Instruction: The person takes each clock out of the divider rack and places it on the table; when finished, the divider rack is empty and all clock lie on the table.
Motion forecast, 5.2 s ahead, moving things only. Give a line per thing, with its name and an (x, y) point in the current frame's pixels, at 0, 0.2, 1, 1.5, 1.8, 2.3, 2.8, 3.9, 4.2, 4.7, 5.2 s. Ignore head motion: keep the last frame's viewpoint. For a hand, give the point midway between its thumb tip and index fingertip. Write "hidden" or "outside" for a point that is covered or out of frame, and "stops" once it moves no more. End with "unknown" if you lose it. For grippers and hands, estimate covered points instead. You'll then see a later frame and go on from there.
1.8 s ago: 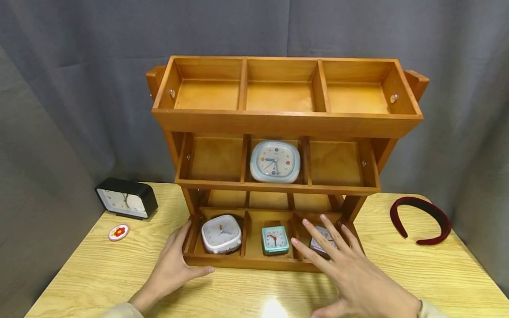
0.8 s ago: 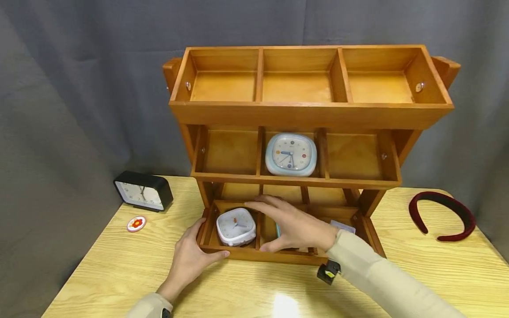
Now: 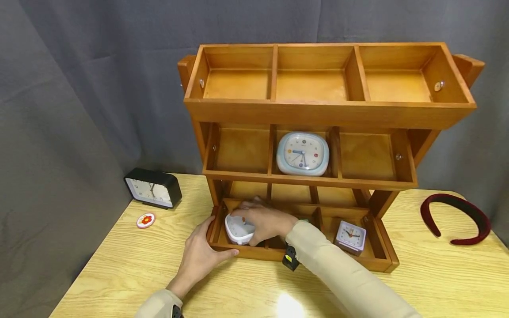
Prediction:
white square alarm clock: (243, 227) (242, 227) (242, 213) (241, 212) (240, 221) (240, 252) (240, 283) (236, 293) stops
right hand: (242, 227) (241, 227) (239, 214) (236, 212) (236, 221) (235, 251) (236, 280) (241, 273) (267, 248) (287, 226) (290, 229)

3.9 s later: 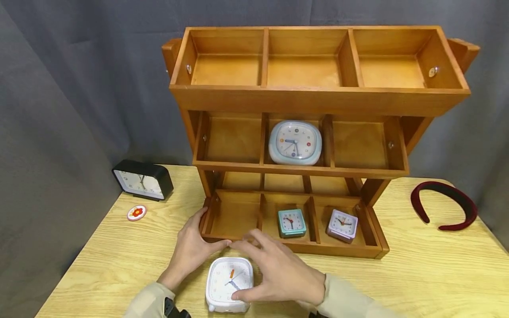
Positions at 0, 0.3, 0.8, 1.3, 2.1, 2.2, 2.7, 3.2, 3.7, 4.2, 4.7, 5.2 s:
small teal square clock: (292, 223) (292, 223) (292, 223) (291, 223) (292, 225) (292, 224) (289, 215) (290, 235) (287, 269) (284, 279) stops
right hand: (234, 264) (259, 239) (280, 217) (283, 219) (281, 227) (280, 225) (279, 216) (280, 235) (273, 268) (272, 278) (269, 282) (297, 255)

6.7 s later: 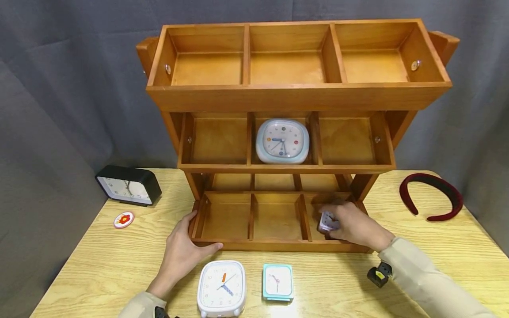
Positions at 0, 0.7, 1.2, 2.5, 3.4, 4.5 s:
small lavender square clock: (332, 222) (335, 217) (338, 245) (321, 282) stops
right hand: (320, 219) (324, 214) (326, 244) (304, 258) (292, 177) (258, 140)

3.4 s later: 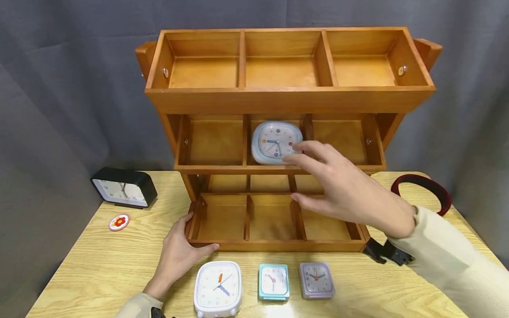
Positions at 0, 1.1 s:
right hand: (287, 177) (254, 142)

